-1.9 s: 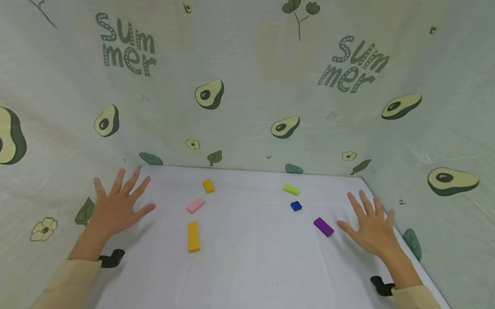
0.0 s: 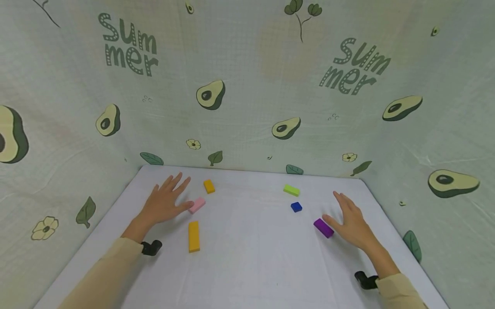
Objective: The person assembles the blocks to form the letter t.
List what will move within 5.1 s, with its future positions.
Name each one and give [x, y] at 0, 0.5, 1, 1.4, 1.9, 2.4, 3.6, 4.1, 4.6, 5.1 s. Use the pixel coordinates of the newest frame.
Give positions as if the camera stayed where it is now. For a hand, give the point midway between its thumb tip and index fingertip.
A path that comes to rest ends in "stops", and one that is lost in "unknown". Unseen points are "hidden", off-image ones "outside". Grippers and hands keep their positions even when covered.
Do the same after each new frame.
left hand: [189, 193] [194, 196] [197, 198] [198, 202] [197, 205] [197, 206] unknown
right hand: [333, 207] [330, 208] [328, 211] [327, 212] [326, 213] [325, 214] [325, 222] [326, 227] stops

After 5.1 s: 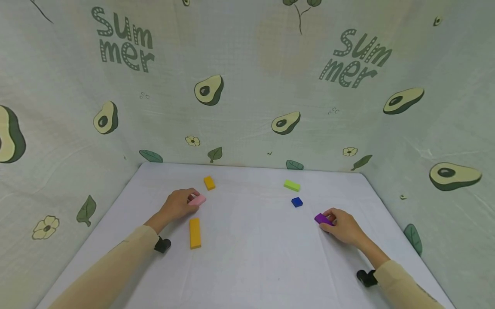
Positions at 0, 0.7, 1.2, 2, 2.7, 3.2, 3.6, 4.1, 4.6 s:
pink block: [197, 201] [197, 201] [198, 200] [200, 201] [207, 202] [215, 202] [222, 204] [232, 206] [241, 207]
left hand: [198, 203] [198, 203] [198, 203] [201, 203] [209, 203] [217, 204] [224, 205] [235, 207] [243, 209]

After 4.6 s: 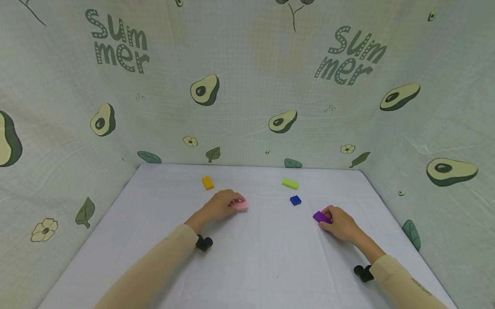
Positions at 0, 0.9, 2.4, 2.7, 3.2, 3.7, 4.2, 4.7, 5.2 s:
pink block: [239, 206] [248, 209] stops
purple block: [323, 219] [323, 218] [323, 219] [322, 219] [322, 220] [317, 220] [310, 217] [302, 214] [294, 211]
left hand: [241, 208] [251, 211] stops
right hand: [326, 223] [326, 223] [325, 223] [325, 223] [324, 223] [319, 223] [311, 219] [304, 216] [296, 214]

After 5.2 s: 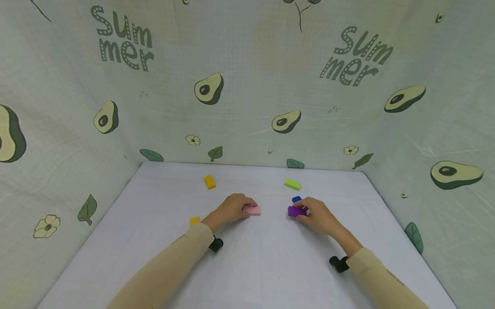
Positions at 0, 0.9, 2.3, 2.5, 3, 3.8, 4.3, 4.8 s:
purple block: [297, 212] [284, 209] [271, 211] stops
right hand: [299, 214] [285, 212] [270, 212] stops

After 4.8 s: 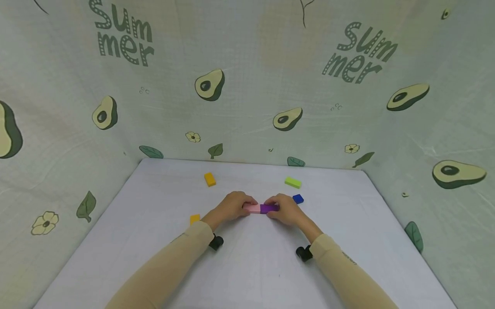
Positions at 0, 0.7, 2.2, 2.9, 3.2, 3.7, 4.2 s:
left hand: [255, 211] [255, 211] [255, 211] [255, 209] [248, 201] [226, 183] [212, 180]

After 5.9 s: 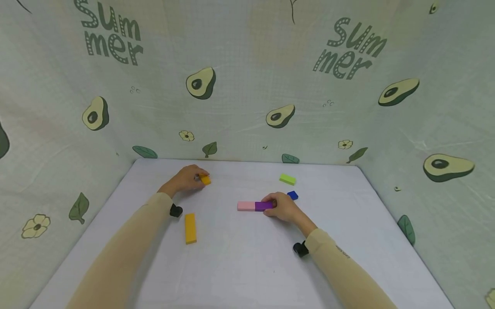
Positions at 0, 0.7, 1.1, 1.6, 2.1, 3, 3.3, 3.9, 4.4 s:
short yellow block: [205, 179] [217, 181] [226, 184] [237, 187] [247, 190] [255, 192] stops
left hand: [206, 182] [218, 184] [229, 187] [240, 189] [251, 193] [258, 197] [258, 196] [258, 196] [260, 191]

